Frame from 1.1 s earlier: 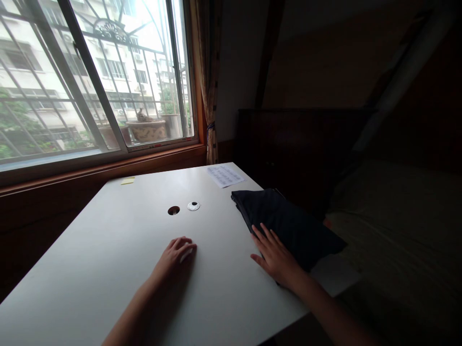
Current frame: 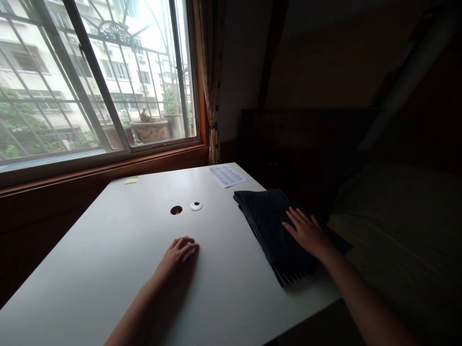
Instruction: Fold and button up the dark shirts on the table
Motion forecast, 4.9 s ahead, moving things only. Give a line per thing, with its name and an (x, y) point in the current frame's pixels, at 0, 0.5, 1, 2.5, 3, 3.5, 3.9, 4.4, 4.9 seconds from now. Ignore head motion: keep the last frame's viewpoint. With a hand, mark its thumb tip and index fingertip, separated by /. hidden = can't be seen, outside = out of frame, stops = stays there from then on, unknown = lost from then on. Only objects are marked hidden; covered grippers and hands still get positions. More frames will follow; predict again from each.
right hand: (285, 225)/(285, 214) (279, 229)/(278, 218) (253, 206)/(254, 197) (278, 185)/(276, 182) (273, 183)/(272, 181) (271, 185)/(269, 182) (259, 191)/(258, 188) (242, 217)/(239, 207) (224, 263)/(216, 241)

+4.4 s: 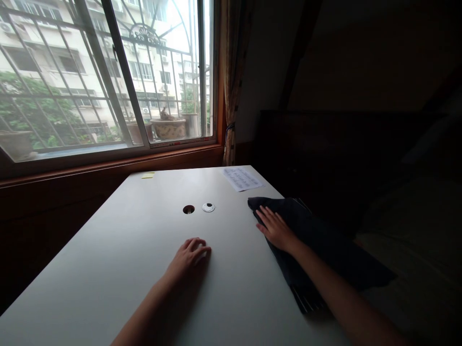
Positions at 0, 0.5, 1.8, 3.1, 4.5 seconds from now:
left hand: (204, 256)/(211, 251) (204, 260)/(211, 244) (197, 281)/(201, 248) stops
right hand: (258, 225)/(256, 213) (237, 274)/(229, 248) (204, 283)/(200, 249) (204, 284)/(199, 249) unknown

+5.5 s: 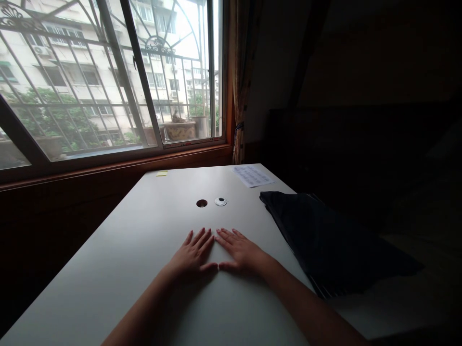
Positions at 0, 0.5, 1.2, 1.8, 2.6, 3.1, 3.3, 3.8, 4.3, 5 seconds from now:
dark navy button-up shirt: (328, 239) (328, 239) (328, 239) (298, 248) (247, 241) (219, 236) (226, 236) (206, 243) (217, 240) (222, 226)
left hand: (214, 266)/(215, 236) (204, 250)/(211, 239) (200, 243)/(207, 241) (203, 249)/(210, 232) (195, 241)/(204, 235) (183, 229)/(181, 224) (191, 233)/(191, 227) unknown
right hand: (220, 267)/(215, 237) (235, 239)/(228, 229) (284, 218)/(284, 221) (228, 251)/(231, 249) (235, 289)/(224, 269) (247, 232)/(245, 228) (257, 223)/(256, 219) (245, 230)/(240, 221) (273, 213)/(269, 209) (294, 198)/(290, 194)

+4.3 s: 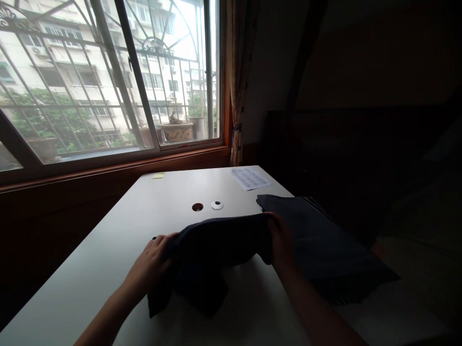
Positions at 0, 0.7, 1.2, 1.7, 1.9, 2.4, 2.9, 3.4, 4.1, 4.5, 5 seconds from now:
dark navy button-up shirt: (209, 250) (211, 238) (202, 246) (209, 255) (209, 254) (199, 251) (200, 254) (199, 264) (207, 263) stops
left hand: (170, 252)/(175, 235) (122, 225)/(129, 216) (106, 164)/(114, 164) (170, 205)/(172, 201) (173, 223)/(172, 217) (167, 232)/(163, 227) (160, 233)/(160, 231) (159, 241)/(157, 241) (179, 244)/(181, 247) (185, 248)/(185, 254) (185, 255)/(187, 258)
right hand: (268, 220)/(265, 215) (289, 205)/(286, 200) (295, 160)/(295, 159) (262, 203)/(256, 198) (231, 221)/(226, 219) (195, 222)/(193, 213) (214, 221)/(212, 214) (219, 245)/(216, 232) (206, 250)/(204, 243) (191, 250)/(189, 249) (193, 253)/(190, 252)

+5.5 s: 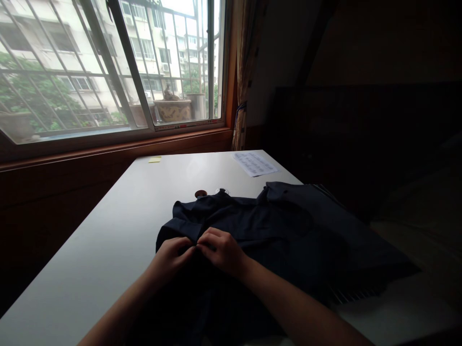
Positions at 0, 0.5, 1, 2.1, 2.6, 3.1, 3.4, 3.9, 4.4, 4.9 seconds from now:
left hand: (197, 248)/(195, 255) (198, 250)/(199, 253) (198, 250)/(199, 253) (197, 251)/(201, 252) (193, 245)/(194, 246) (176, 235)/(180, 226) (183, 239)/(191, 227) (198, 247)/(199, 248) (197, 244)/(195, 250) (197, 246)/(196, 254)
right hand: (200, 248)/(198, 248) (200, 245)/(202, 246) (201, 244)/(202, 245) (205, 246)/(206, 245) (212, 230)/(212, 231) (222, 217)/(220, 219) (218, 222)/(216, 223) (217, 221)/(215, 223) (215, 225)/(217, 227) (203, 241)/(206, 242)

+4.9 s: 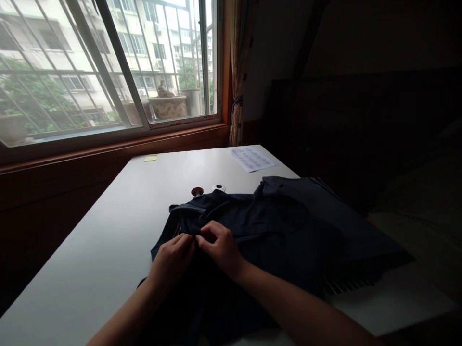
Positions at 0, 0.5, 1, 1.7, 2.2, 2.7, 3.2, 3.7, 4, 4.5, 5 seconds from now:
left hand: (192, 243)/(191, 251) (193, 244)/(191, 254) (194, 242)/(194, 249) (192, 244)/(191, 250) (193, 244)/(194, 247) (190, 248)/(194, 250) (192, 250)/(195, 255) (194, 251)/(192, 257) (193, 252)/(191, 259) stops
right hand: (198, 238)/(200, 238) (200, 238)/(202, 241) (199, 237)/(203, 239) (197, 237)/(200, 237) (198, 237)/(202, 236) (199, 248)/(198, 242) stops

